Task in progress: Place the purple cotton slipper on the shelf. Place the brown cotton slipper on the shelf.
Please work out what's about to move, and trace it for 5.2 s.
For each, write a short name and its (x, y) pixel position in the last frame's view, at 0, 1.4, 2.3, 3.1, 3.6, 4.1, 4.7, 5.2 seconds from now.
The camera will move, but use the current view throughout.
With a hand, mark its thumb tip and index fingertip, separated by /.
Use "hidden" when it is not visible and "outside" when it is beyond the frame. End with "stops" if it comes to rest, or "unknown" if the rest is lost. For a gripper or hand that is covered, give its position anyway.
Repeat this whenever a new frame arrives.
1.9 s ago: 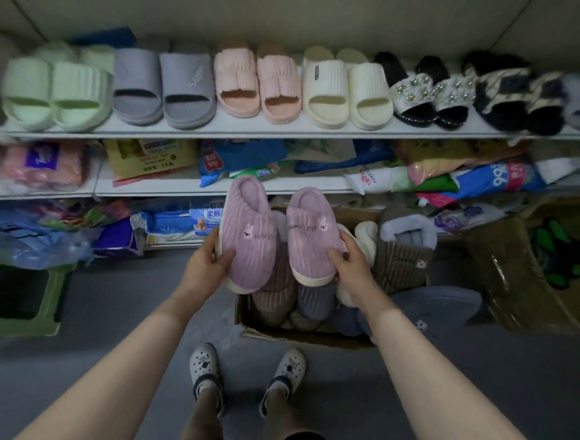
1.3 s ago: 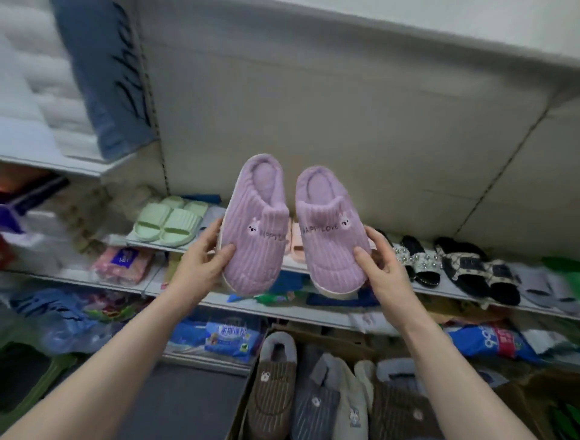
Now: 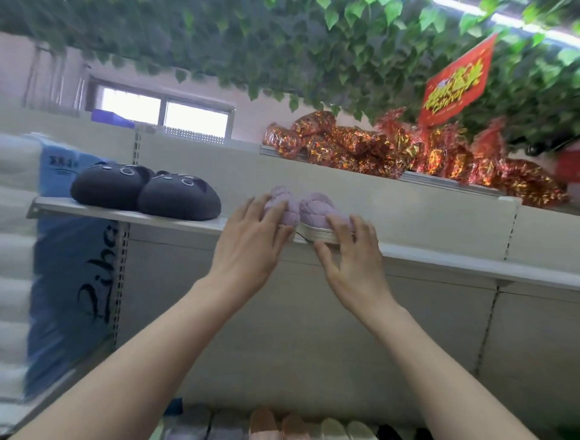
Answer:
brown ribbed bear slipper: outside outside outside outside outside outside outside (480, 338)
brown ribbed bear slipper: outside outside outside outside outside outside outside (555, 327)
left hand: (289, 223)/(279, 202) outside outside outside outside outside outside (459, 379)/(412, 322)
right hand: (318, 242)/(327, 220) outside outside outside outside outside outside outside/(576, 318)

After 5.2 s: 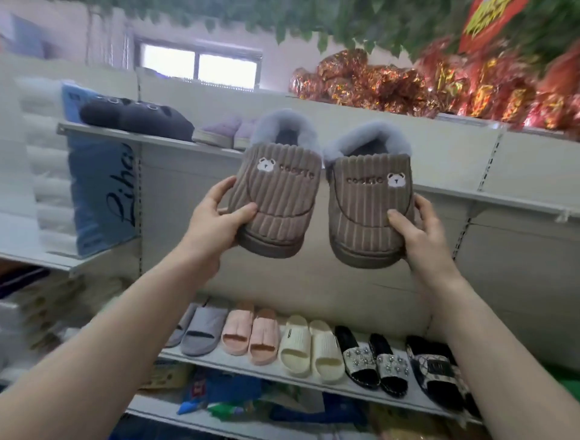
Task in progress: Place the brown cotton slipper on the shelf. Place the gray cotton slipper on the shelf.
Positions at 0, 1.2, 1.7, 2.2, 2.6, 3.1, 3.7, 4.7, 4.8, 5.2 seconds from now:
brown ribbed bear slipper: (279, 186) (314, 141) (317, 139) hidden hidden hidden hidden hidden hidden (312, 147)
brown ribbed bear slipper: (370, 195) (354, 145) (354, 147) hidden hidden hidden hidden hidden hidden (355, 154)
gray ribbed bear slipper: outside outside outside outside outside outside outside outside (338, 439) (381, 359)
gray ribbed bear slipper: outside outside outside outside outside outside outside outside outside (464, 363)
left hand: (254, 206)/(240, 177) (320, 155)/(319, 145) (321, 159)/(320, 144) (350, 273)/(347, 260) outside outside outside outside outside/(300, 423) (343, 365)/(337, 330)
right hand: (390, 211)/(397, 191) (346, 158)/(354, 142) (351, 163)/(360, 145) (398, 289)/(402, 270) outside outside outside outside outside/(430, 431) (498, 390)/(497, 352)

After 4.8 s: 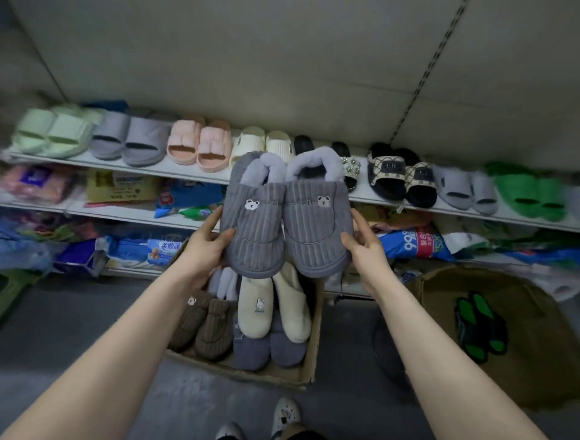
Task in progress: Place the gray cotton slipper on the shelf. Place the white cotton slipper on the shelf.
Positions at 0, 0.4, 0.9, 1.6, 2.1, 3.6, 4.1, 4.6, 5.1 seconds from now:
gray ribbed bear slipper: (255, 215) (264, 107) outside outside outside hidden hidden hidden hidden
gray ribbed bear slipper: (317, 213) (382, 99) outside outside outside hidden hidden hidden hidden
white bunny slipper: (256, 304) (256, 304) (256, 304) (256, 304) (256, 304) (256, 304) (248, 285) (245, 282) (225, 285)
white bunny slipper: (293, 304) (293, 304) (293, 304) (293, 304) (293, 304) (293, 304) (293, 301) (283, 300) (266, 302)
left hand: (233, 230)/(223, 206) (229, 132)/(225, 91) outside outside outside (209, 284)/(214, 275) (239, 310)/(242, 292) (249, 295)/(249, 285) (230, 310)/(205, 289)
right hand: (341, 234)/(350, 207) (411, 149)/(429, 106) outside outside outside (271, 287)/(273, 275) (287, 302)/(295, 290) (279, 297)/(284, 290) (267, 304)/(281, 289)

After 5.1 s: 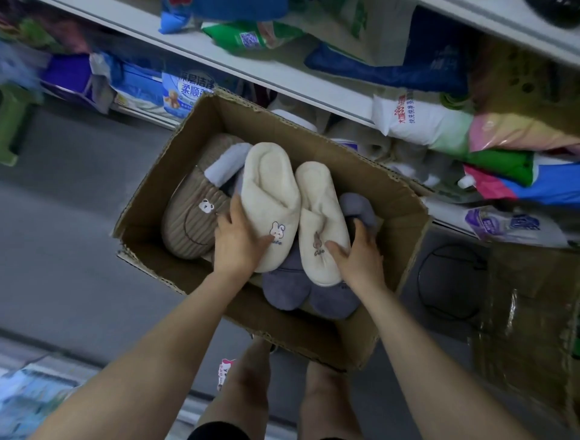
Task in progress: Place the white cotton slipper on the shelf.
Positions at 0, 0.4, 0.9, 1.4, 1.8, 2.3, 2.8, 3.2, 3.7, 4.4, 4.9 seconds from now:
white bunny slipper: (270, 207) (273, 205) (317, 171) hidden hidden hidden hidden hidden hidden hidden hidden
white bunny slipper: (322, 222) (323, 225) (466, 202) hidden hidden hidden hidden hidden hidden hidden hidden
left hand: (272, 237)/(237, 196) (258, 222)/(242, 186) (275, 217)/(272, 124) unknown
right hand: (330, 241)/(354, 219) (335, 239)/(347, 217) (493, 247)/(527, 185) unknown

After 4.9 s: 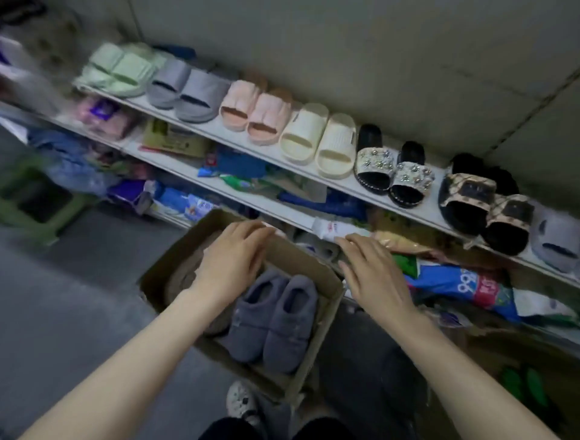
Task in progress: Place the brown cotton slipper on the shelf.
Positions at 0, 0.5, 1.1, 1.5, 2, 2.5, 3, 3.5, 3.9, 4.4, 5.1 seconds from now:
brown ribbed bear slipper: (188, 277) (188, 277) (197, 231) (211, 233) (250, 274) (262, 274) (301, 373) outside hidden hidden hidden
brown ribbed bear slipper: (220, 319) (220, 319) (212, 249) (246, 249) (279, 282) (294, 270) (387, 385) hidden hidden hidden hidden
left hand: (262, 251)/(271, 230) (208, 314)/(212, 292) (201, 272)/(205, 261) (224, 274)/(215, 270) (257, 302)/(237, 305) (245, 304)/(230, 286) (256, 340)/(236, 309) (413, 426)/(392, 355) outside unknown
right hand: (343, 260)/(340, 240) (253, 283)/(249, 270) (238, 282)/(239, 283) (274, 277)/(281, 277) (287, 311)/(310, 301) (306, 292)/(307, 275) (358, 314)/(356, 291) outside outside unknown

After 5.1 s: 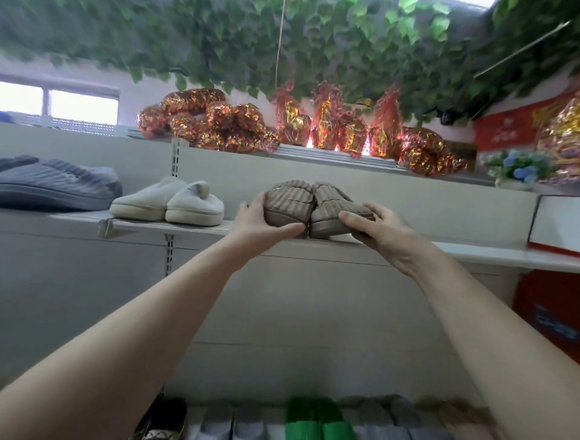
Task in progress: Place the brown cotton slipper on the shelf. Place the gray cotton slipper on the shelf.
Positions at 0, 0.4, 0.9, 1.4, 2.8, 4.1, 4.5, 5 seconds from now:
brown ribbed bear slipper: (288, 205) (274, 205) (263, 204) (256, 201) (116, 232) hidden hidden hidden
brown ribbed bear slipper: (337, 211) (312, 210) (302, 208) (300, 207) (151, 238) hidden hidden hidden
left hand: (305, 223)/(277, 200) (282, 222)/(273, 199) (269, 223)/(264, 206) (267, 222)/(264, 200) outside outside outside outside
right hand: (340, 214)/(355, 207) (312, 222)/(317, 203) (299, 226)/(302, 218) (288, 224)/(296, 205) outside outside outside outside

